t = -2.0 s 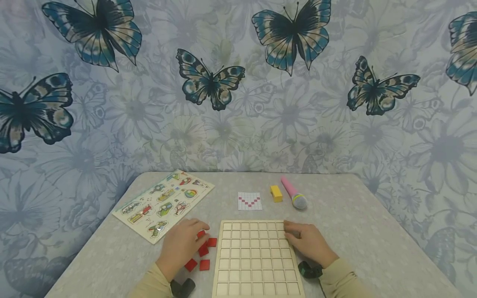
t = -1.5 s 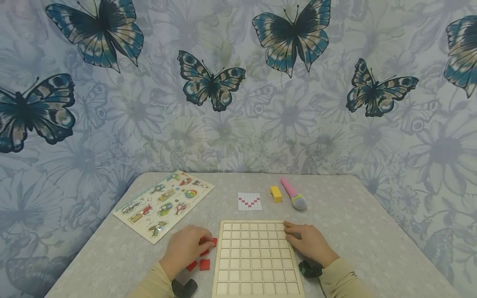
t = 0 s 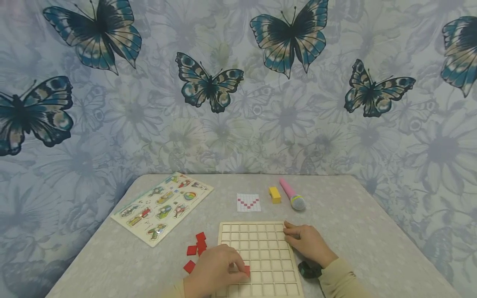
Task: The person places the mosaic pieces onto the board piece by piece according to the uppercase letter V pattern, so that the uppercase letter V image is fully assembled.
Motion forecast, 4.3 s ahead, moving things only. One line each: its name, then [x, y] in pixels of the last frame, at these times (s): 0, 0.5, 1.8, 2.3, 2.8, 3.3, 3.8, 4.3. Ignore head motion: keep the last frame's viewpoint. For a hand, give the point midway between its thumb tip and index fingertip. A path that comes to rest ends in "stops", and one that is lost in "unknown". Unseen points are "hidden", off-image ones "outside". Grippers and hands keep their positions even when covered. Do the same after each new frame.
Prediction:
red square mosaic tile: [247, 271] [258, 277] stops
red square mosaic tile: [204, 267] [204, 267] [204, 267] [204, 267] [206, 266] [209, 259] [215, 258] [224, 260]
left hand: [240, 275] [251, 281] [236, 260] [198, 267] [199, 268] [201, 262] [208, 259] [218, 261]

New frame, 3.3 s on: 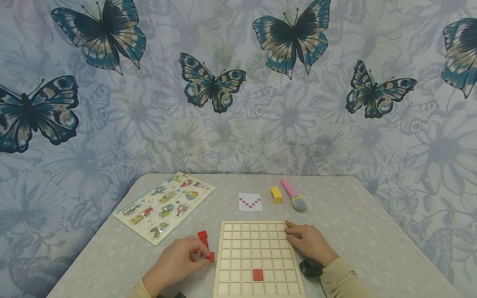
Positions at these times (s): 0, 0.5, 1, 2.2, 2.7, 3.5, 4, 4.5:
red square mosaic tile: [211, 257] [218, 256] [227, 258] [247, 264] stops
left hand: [203, 260] [211, 257] [220, 258] [242, 266] [242, 265] [197, 252] [201, 253] [204, 252]

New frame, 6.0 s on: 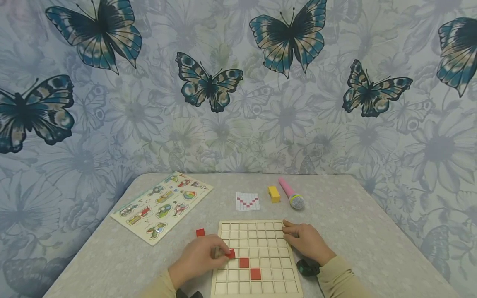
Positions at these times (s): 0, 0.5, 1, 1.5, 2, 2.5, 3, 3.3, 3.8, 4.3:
left hand: [222, 257] [225, 258] [225, 256] [226, 256] [226, 254] [208, 234] [195, 243] [196, 245] stops

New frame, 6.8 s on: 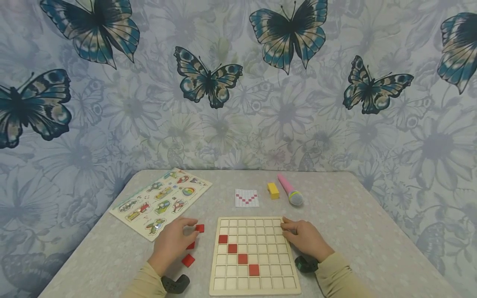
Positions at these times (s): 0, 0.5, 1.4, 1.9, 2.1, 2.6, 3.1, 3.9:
red square mosaic tile: [200, 228] [200, 229] [201, 229] [202, 228] [204, 228] [238, 244] [258, 258] [266, 259]
left hand: [193, 228] [193, 230] [194, 229] [195, 229] [199, 228] [231, 244] [255, 260] [261, 261]

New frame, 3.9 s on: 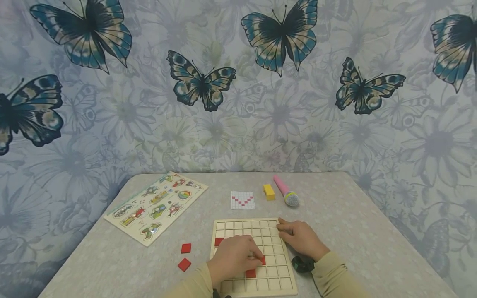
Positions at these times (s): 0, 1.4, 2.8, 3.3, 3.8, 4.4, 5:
red square mosaic tile: [186, 248] [186, 248] [186, 248] [186, 246] [192, 245] [226, 251] [256, 247]
left hand: [257, 263] [178, 243] [180, 247] [180, 245] [186, 245] [219, 254] [250, 248]

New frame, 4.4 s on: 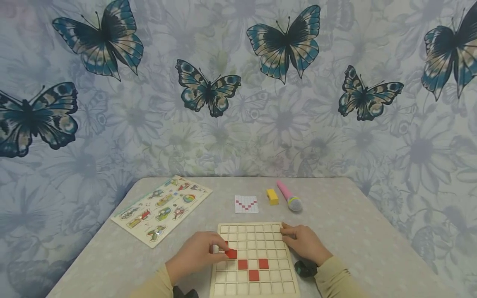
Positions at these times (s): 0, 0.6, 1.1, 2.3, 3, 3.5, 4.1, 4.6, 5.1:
red square mosaic tile: [230, 252] [259, 249] [273, 253] stops
left hand: [223, 255] [254, 250] [267, 255] [187, 237] [186, 263] [187, 261] stops

